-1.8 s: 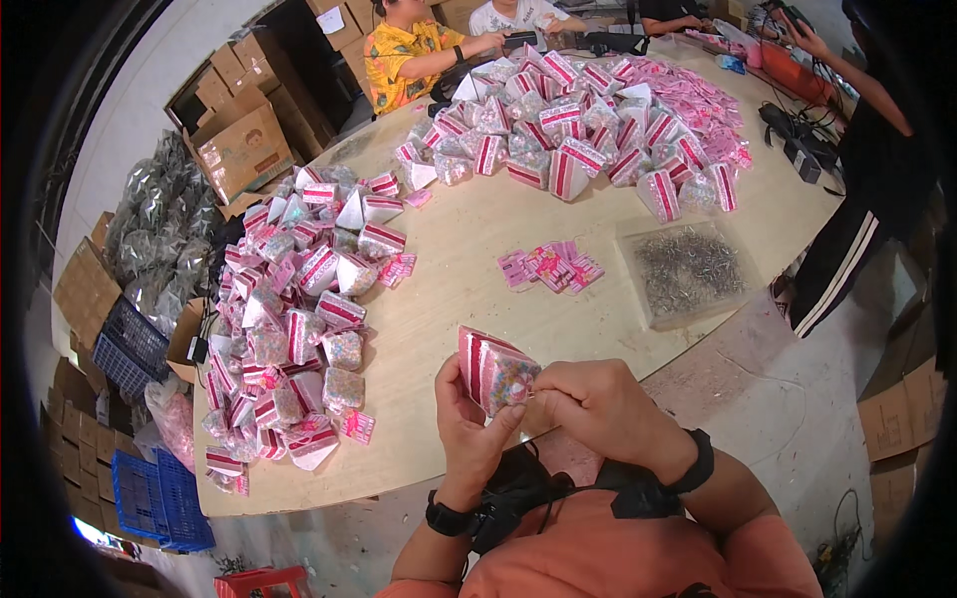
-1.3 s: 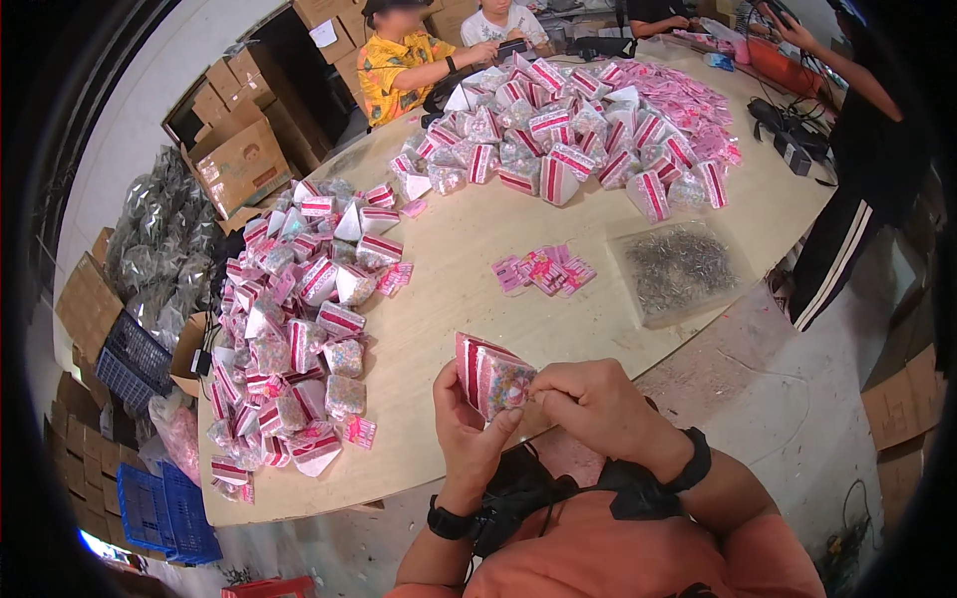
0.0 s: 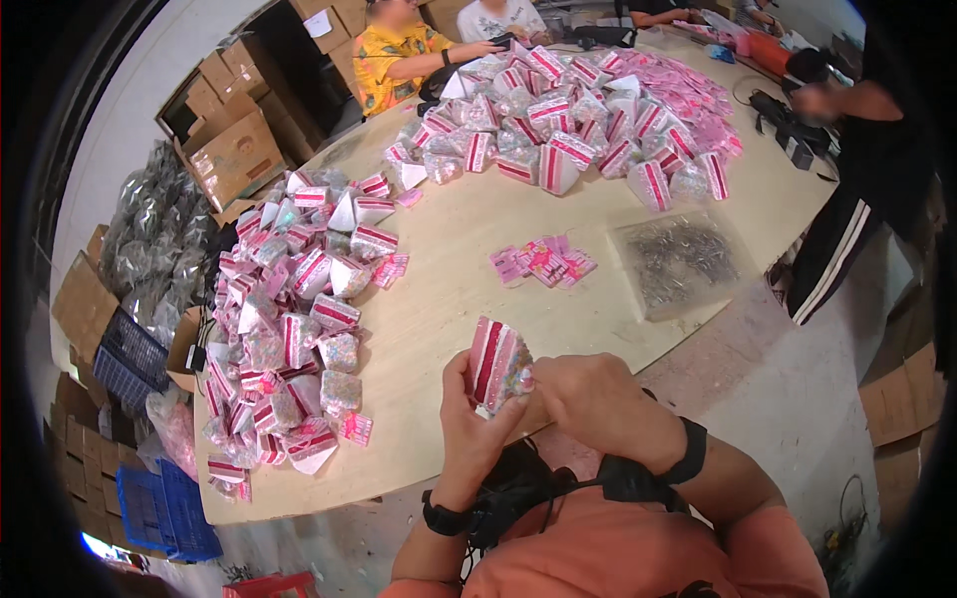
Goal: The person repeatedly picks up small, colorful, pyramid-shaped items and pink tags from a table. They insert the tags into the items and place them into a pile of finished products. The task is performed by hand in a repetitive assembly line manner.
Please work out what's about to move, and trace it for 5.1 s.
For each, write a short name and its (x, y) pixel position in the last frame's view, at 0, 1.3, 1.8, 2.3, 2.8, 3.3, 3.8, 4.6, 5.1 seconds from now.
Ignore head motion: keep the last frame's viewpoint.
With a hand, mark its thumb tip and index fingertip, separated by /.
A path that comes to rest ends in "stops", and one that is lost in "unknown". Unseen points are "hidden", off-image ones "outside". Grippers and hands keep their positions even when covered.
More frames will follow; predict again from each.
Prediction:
cake-slice toy with pink stripes: (498, 366) (234, 347) hidden hidden hidden hidden hidden hidden hidden
left hand: (527, 397)/(482, 351) (228, 350)/(221, 344) (224, 364)/(206, 364) (237, 366)/(217, 364) (260, 373)/(243, 358) (325, 365)/(310, 337) (461, 378)/(456, 348) (504, 402)/(505, 373) (513, 396)/(509, 367)
right hand: (545, 389)/(548, 382) (537, 381)/(537, 389) (554, 359)/(556, 368) unknown

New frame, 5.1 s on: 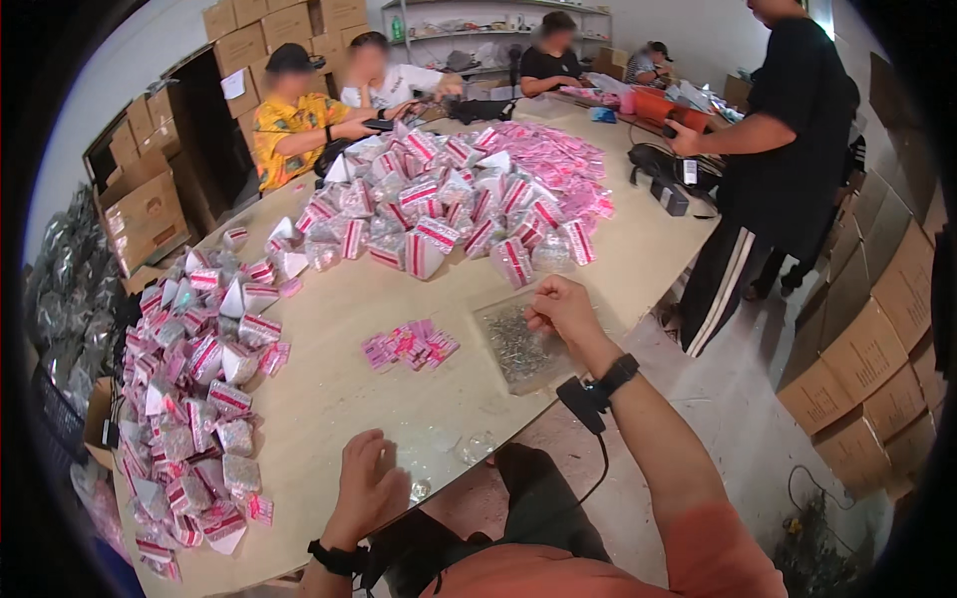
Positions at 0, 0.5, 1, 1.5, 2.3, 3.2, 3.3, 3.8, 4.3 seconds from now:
pink paper tag: hidden hidden hidden (411, 340) (370, 404) (452, 459) (451, 459) (437, 466) (462, 480)
small metal pin: (528, 315) (447, 417) (456, 436) (466, 438) (460, 426) (427, 426) (431, 423) (433, 431) (434, 445)
left hand: (397, 473)/(388, 447) (452, 430)/(450, 426) (446, 431)/(448, 442) (396, 354)/(414, 328) (377, 427)/(390, 384) (425, 431)/(414, 416) (426, 430)/(420, 425) (422, 432)/(415, 440) (423, 463)/(426, 429)
right hand: (530, 300)/(530, 301) (452, 416)/(451, 415) (466, 428)/(459, 421) (476, 424)/(473, 424) (465, 416)/(466, 415) (442, 419)/(442, 414) (442, 420)/(439, 418) (440, 424)/(432, 434) (440, 442)/(439, 455)

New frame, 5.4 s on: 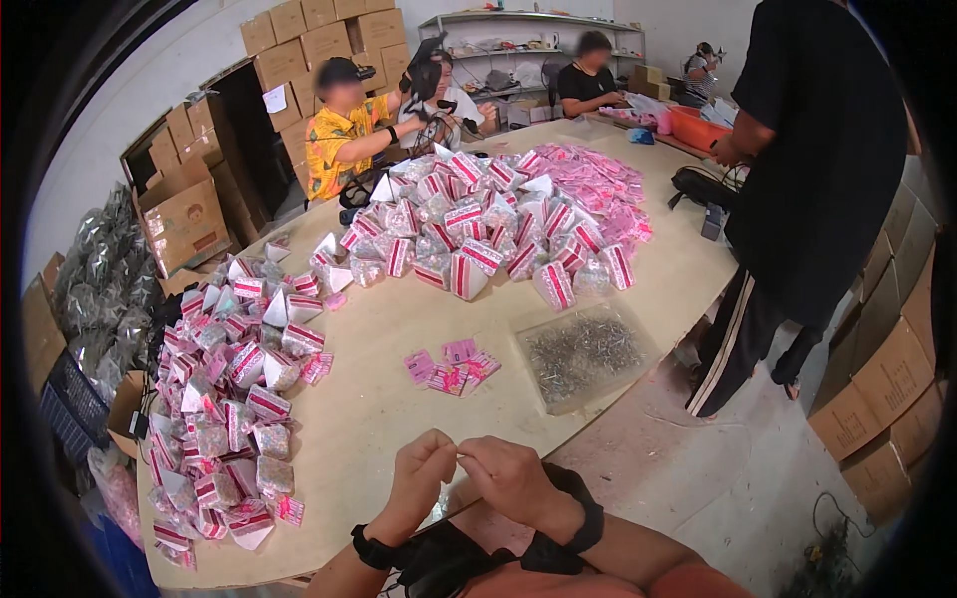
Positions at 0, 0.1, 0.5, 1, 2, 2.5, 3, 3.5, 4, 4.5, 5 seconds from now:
cake-slice toy with pink stripes: (467, 277) (467, 277) (467, 277) (458, 279) (389, 400) (395, 426) (405, 456) (382, 457) (379, 459) (389, 456) (389, 455)
small metal pin: (456, 450) (459, 450) (488, 429) (492, 452) (504, 430) (502, 427) (471, 435) (399, 479) (398, 478) (405, 471) (412, 465)
left hand: (450, 448)/(451, 461) (452, 445)/(455, 457) (437, 301)/(430, 293) (468, 287)/(453, 259) (389, 407)/(366, 376) (381, 430)/(382, 400) (377, 471)/(387, 439) (377, 486)/(350, 442) (380, 489)/(346, 445) (392, 484)/(354, 441) (402, 481)/(347, 441)
right hand: (465, 463)/(464, 451) (468, 456)/(465, 446) (490, 432)/(483, 431) (500, 450)/(490, 449) (513, 428)/(505, 429) (512, 424)/(505, 425) (482, 437)/(474, 434) (415, 489)/(406, 475) (418, 487)/(404, 479) (424, 480)/(412, 472) (430, 475)/(419, 468)

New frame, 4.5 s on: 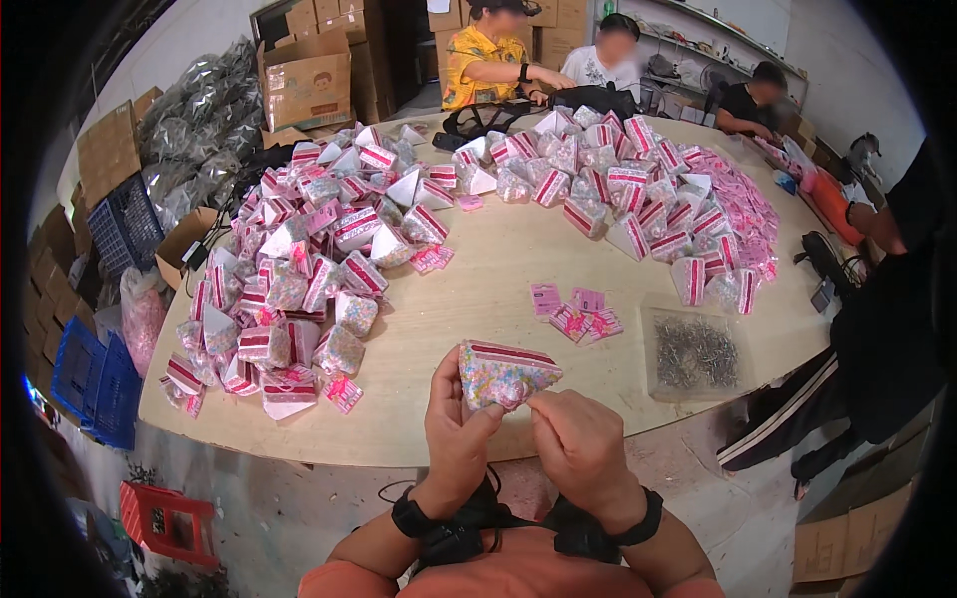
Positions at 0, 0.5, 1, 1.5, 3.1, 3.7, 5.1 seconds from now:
pink paper tag: hidden hidden hidden hidden hidden (566, 309) (557, 381)
small metal pin: (526, 398) (531, 394) (534, 393) (550, 394) hidden hidden hidden
left hand: (501, 406)/(469, 347) (507, 407)/(461, 344) (512, 404)/(462, 345) (529, 400)/(489, 340) (545, 336)/(552, 309) (568, 331)/(570, 313) (552, 396)/(555, 370)
right hand: (540, 414)/(536, 402) (544, 411)/(540, 400) (546, 406)/(545, 396) (554, 397)/(563, 388) (696, 357)/(697, 350) (691, 354)/(691, 350) (706, 347)/(706, 347)

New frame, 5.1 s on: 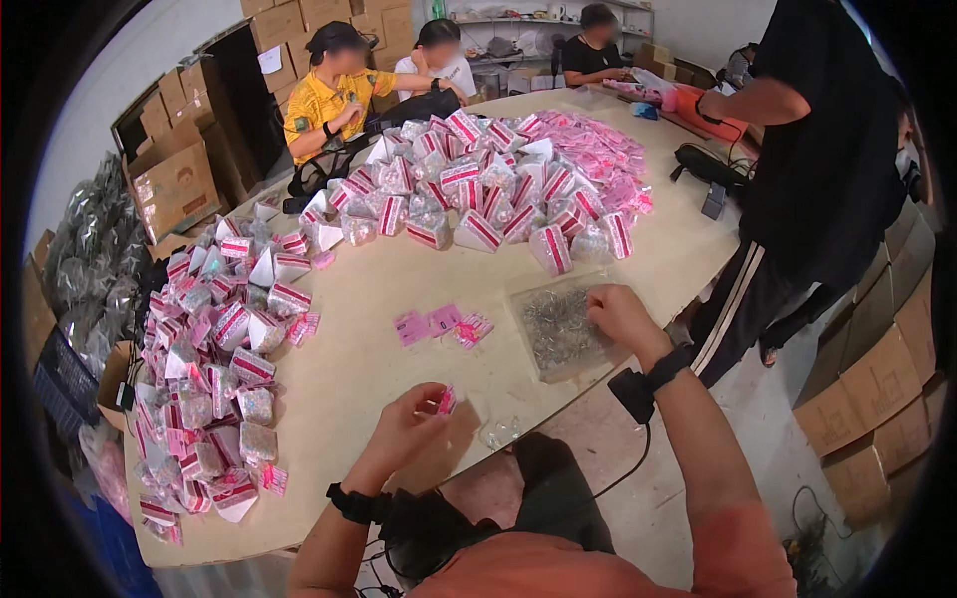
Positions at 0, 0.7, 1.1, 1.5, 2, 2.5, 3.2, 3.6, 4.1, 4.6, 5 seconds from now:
pink paper tag: (447, 401) (438, 403) (402, 422) (396, 444) (428, 468) (427, 481) (477, 498) (481, 498) hidden hidden hidden
small metal pin: hidden (576, 313) (496, 421) (445, 443) (433, 441) (431, 439) (451, 456) (443, 464) (440, 450) (481, 432) (506, 427)
left hand: (446, 417)/(442, 391) (441, 418)/(441, 393) (388, 418)/(410, 406) (384, 454)/(395, 420) (426, 480)/(417, 439) (406, 442)/(404, 448) (446, 474)/(450, 420) (438, 470)/(432, 459) (437, 441)/(436, 450) (455, 387)/(450, 378) (470, 350)/(462, 344)
right hand: (592, 308)/(593, 308) (585, 306)/(584, 302) (508, 396)/(508, 396) (458, 434)/(452, 435) (445, 434)/(444, 433) (445, 435)/(442, 434) (450, 453)/(446, 459) (447, 458)/(444, 465) (450, 465)/(455, 458) (487, 440)/(487, 429) (510, 432)/(508, 423)

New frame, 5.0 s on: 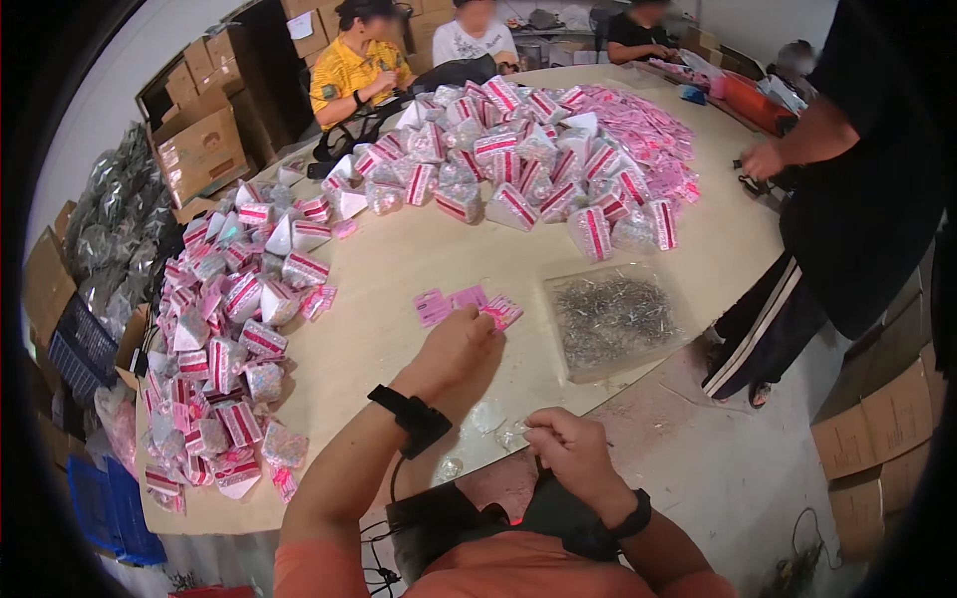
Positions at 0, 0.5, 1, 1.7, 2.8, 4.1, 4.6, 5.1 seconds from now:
cake-slice toy with pink stripes: (511, 208) (511, 208) (501, 194) (386, 399) (409, 452) (364, 427) (369, 427) (377, 427)
pink paper tag: hidden (538, 490) (537, 478) (537, 461) hidden hidden hidden hidden
small metal pin: (525, 428) (513, 426) (505, 427) (505, 416) (460, 441) (404, 443) (409, 439) (412, 435)
left hand: (495, 337)/(487, 329) (501, 228)/(521, 195) (498, 212)/(494, 180) (338, 391)/(407, 377) (360, 424)/(409, 404) (408, 452)/(334, 403) (416, 451)/(336, 406) (419, 450)/(344, 406)
right hand: (529, 434)/(528, 424) (522, 427)/(511, 426) (512, 431)/(503, 428) (511, 420)/(504, 419) (469, 447)/(461, 440) (421, 454)/(414, 450) (426, 451)/(423, 451) (429, 450)/(434, 452)

